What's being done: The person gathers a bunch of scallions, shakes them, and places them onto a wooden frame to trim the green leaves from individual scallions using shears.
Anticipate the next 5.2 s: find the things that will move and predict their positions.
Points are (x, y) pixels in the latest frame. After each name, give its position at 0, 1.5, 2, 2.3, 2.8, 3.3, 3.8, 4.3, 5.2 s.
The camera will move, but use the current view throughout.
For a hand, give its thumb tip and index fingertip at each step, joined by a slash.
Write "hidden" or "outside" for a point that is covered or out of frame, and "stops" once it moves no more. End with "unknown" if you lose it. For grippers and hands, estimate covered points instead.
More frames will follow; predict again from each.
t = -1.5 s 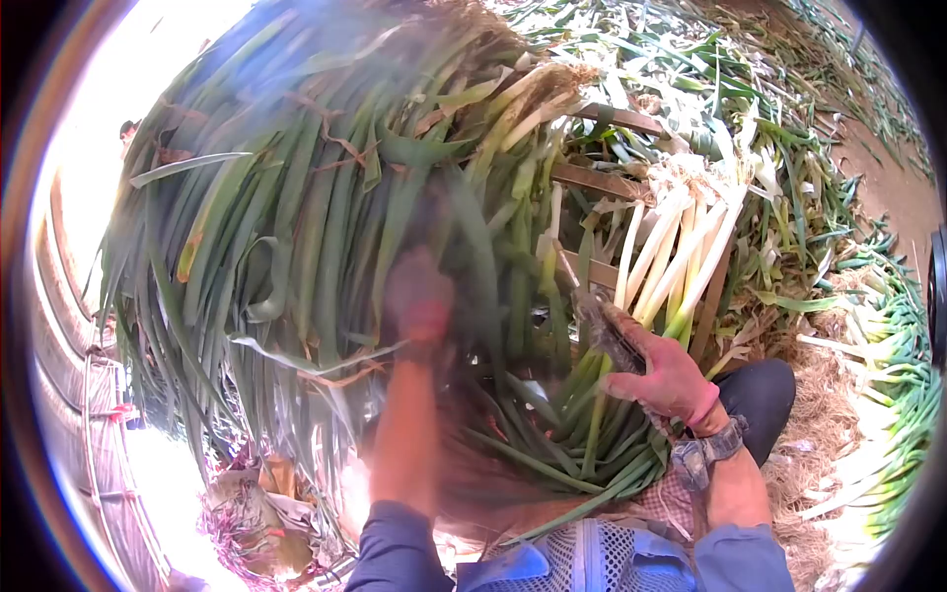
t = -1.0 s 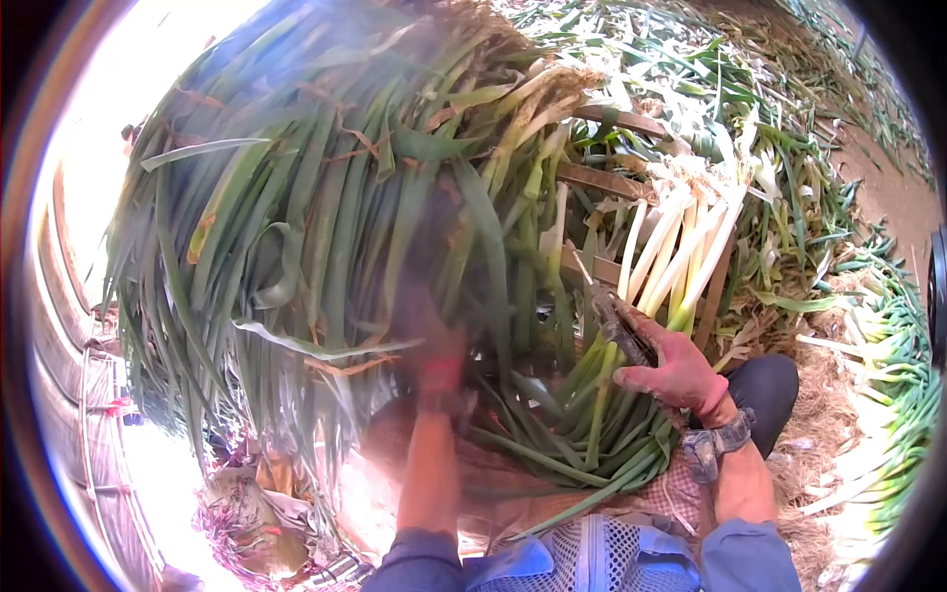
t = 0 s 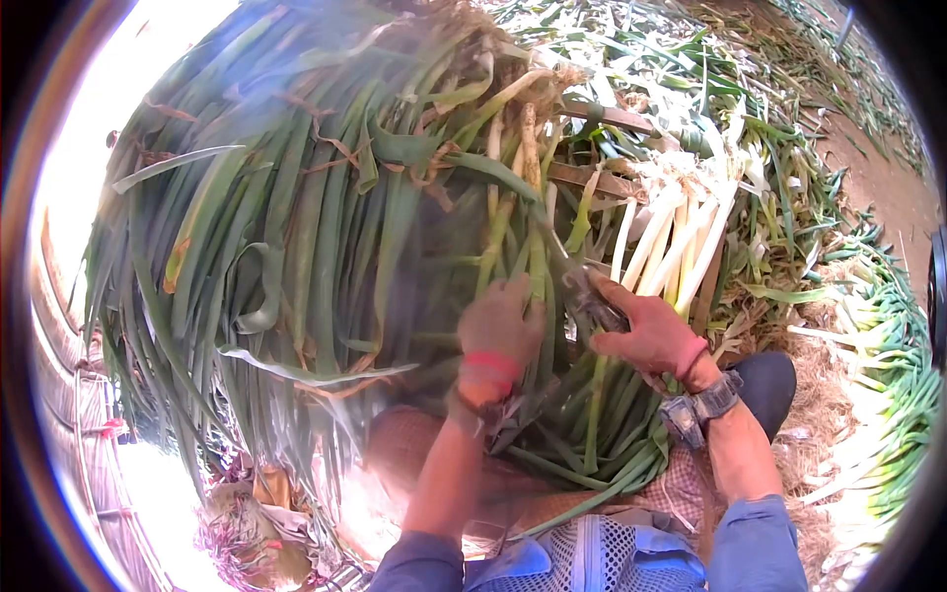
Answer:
metal shears with narrow tip: (586, 296) (606, 344) (574, 221) (568, 195) (626, 327) (645, 319) (592, 332) (564, 349) (563, 241)
thick scallion with long leaves: (536, 229) (538, 244) (545, 240) (547, 238) (582, 287) (626, 325) (606, 296) stops
thick scallion with pale stalk: (496, 234) (496, 234) (496, 234) (496, 234) (496, 234) (496, 234) (507, 226) (514, 248) (519, 259)
left hand: (539, 303)/(522, 277) (549, 293)/(529, 261) (564, 286)/(536, 278) (568, 283)/(537, 270) (594, 334)/(566, 300) (623, 400)/(607, 371) (513, 252)/(491, 245) (525, 288)/(503, 281) (529, 295)/(512, 289)
right hand: (598, 343)/(597, 277) (621, 386)/(611, 315) (581, 254)/(583, 202) (573, 227)/(581, 183) (631, 372)/(640, 300) (640, 363)/(653, 297) (597, 376)/(600, 306) (571, 392)/(576, 325) (563, 279)/(573, 227)

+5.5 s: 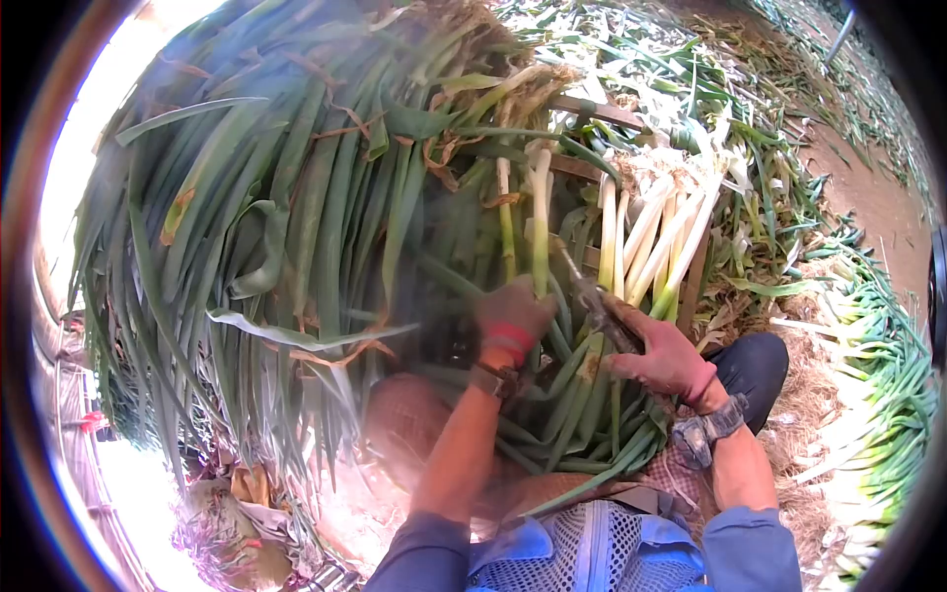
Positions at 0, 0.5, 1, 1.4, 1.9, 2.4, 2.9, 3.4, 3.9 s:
metal shears with narrow tip: (599, 311) (611, 319) (611, 279) (569, 266) (556, 192) (587, 348) (587, 352) (568, 325) (568, 231)
thick scallion with pale stalk: (540, 255) (609, 263) (608, 224) stops
slender scallion: (506, 229) (506, 229) (511, 219) (519, 227) (524, 238) (527, 251) (528, 262) stops
left hand: (554, 294)/(532, 291) (619, 352)/(595, 336) (548, 253)/(523, 241) (525, 261)/(509, 250) (530, 277)/(519, 266) (535, 296)/(517, 270) (534, 308)/(508, 267) (528, 307)/(499, 269) (530, 306)/(509, 273)
right hand: (612, 356)/(614, 294) (626, 360)/(625, 285) (616, 327)/(615, 259) (580, 305)/(577, 250) (555, 215)/(566, 180) (597, 388)/(592, 321) (600, 394)/(592, 328) (579, 366)/(577, 301) (569, 266)/(579, 217)

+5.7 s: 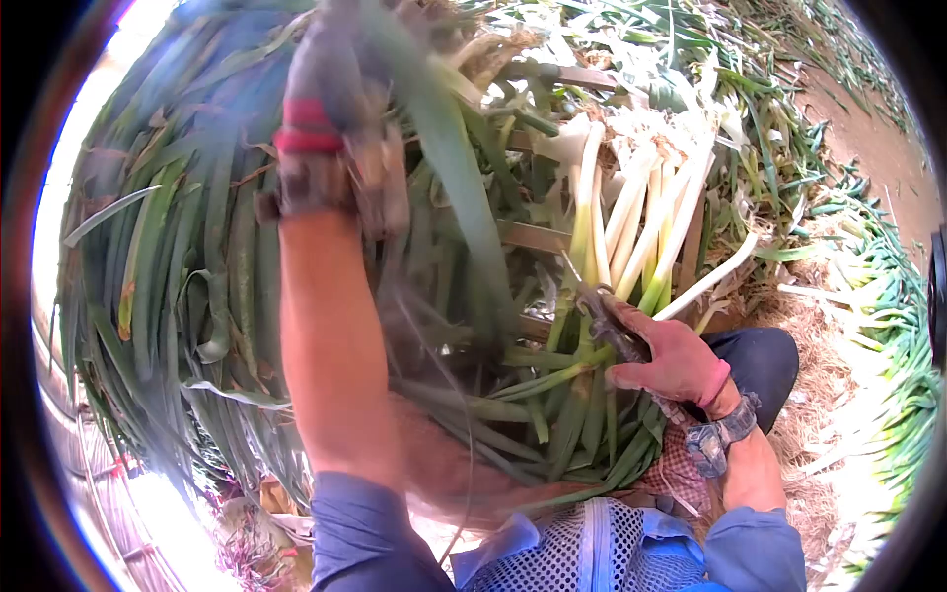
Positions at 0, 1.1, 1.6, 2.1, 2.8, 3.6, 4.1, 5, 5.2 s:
metal shears with narrow tip: (608, 323) (613, 326) (552, 293) (502, 282) (494, 195) (515, 214) (574, 284) (485, 162) (488, 163)
scallion with yellow-green neck: (436, 96) (452, 226) (447, 208) (449, 224) (449, 227) (467, 253) (565, 324) (520, 299) (520, 299)
scallion with pale stalk: hidden (499, 222) (469, 233) stops
left hand: outside (519, 417)/(505, 409) (446, 218)/(434, 211) (475, 246)/(460, 238) (461, 245)/(463, 254) (480, 283)/(465, 271) (582, 370)/(563, 352) (504, 263)/(480, 257) (501, 260)/(482, 252)
right hand: (618, 372)/(615, 297) (619, 377)/(616, 285) (567, 340)/(559, 259) (513, 323)/(512, 256) (498, 229)/(508, 181) (522, 247)/(530, 190) (579, 333)/(583, 257) (492, 189)/(488, 138) (496, 187)/(488, 139)

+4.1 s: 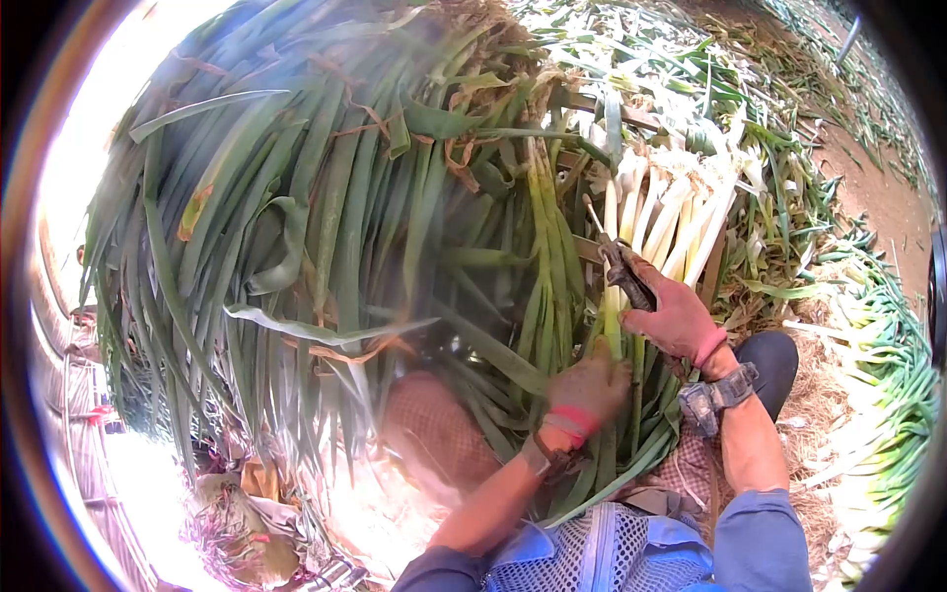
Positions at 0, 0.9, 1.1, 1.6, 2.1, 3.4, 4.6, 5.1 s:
metal shears with narrow tip: (624, 275) (554, 170) (556, 171) (619, 335) (613, 350) (608, 290) (602, 259) (610, 245)
scallion with yellow-green neck: (611, 311) (581, 280) stops
thin green scallion: (540, 229) (535, 211) (535, 214) (545, 236) (544, 244) (613, 243) (611, 224) hidden
scallion with pale stalk: (556, 229) (556, 229) (556, 229) (556, 229) (556, 229) (556, 229) (546, 202) (565, 232)
left hand: (619, 356)/(602, 343) (554, 261)/(531, 255) (552, 259)/(532, 252) (562, 290)/(556, 280) (554, 295)/(528, 264) (622, 334)/(608, 322) (572, 255)/(562, 241) (579, 283)/(569, 269)
right hand: (627, 314)/(631, 256) (559, 192)/(557, 150) (562, 192)/(557, 151) (632, 379)/(625, 306) (627, 392)/(614, 322) (619, 325)/(609, 267) (613, 293)/(605, 244) (617, 282)/(618, 231)

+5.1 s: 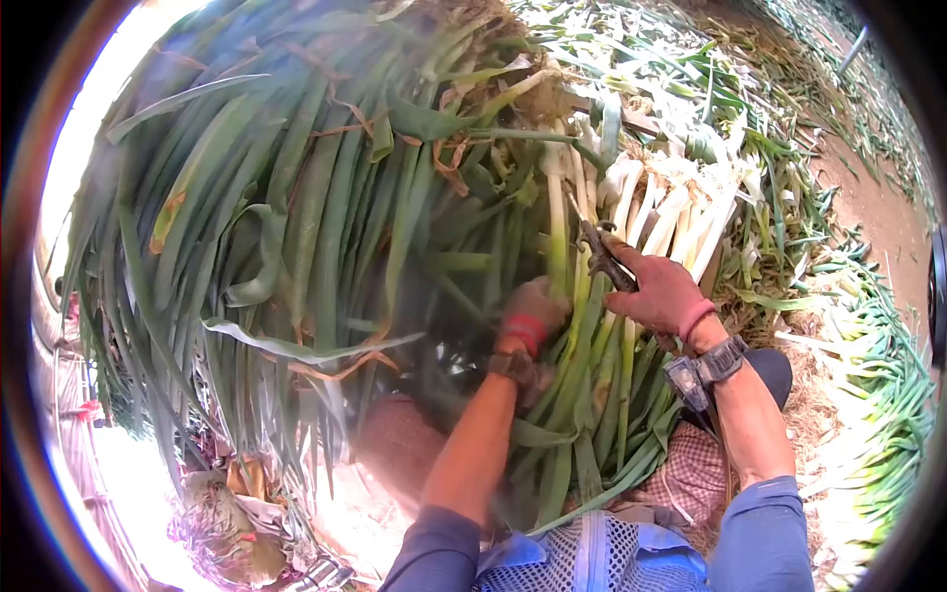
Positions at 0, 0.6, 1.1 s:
metal shears with narrow tip: (605, 259) (648, 306) (593, 331)
scallion with pale stalk: (558, 244) (563, 257) (525, 253)
left hand: (571, 294)/(560, 278) (572, 299)/(562, 284) (533, 290)/(525, 284)
right hand: (611, 299)/(614, 243) (655, 349)/(653, 272) (604, 370)/(601, 312)

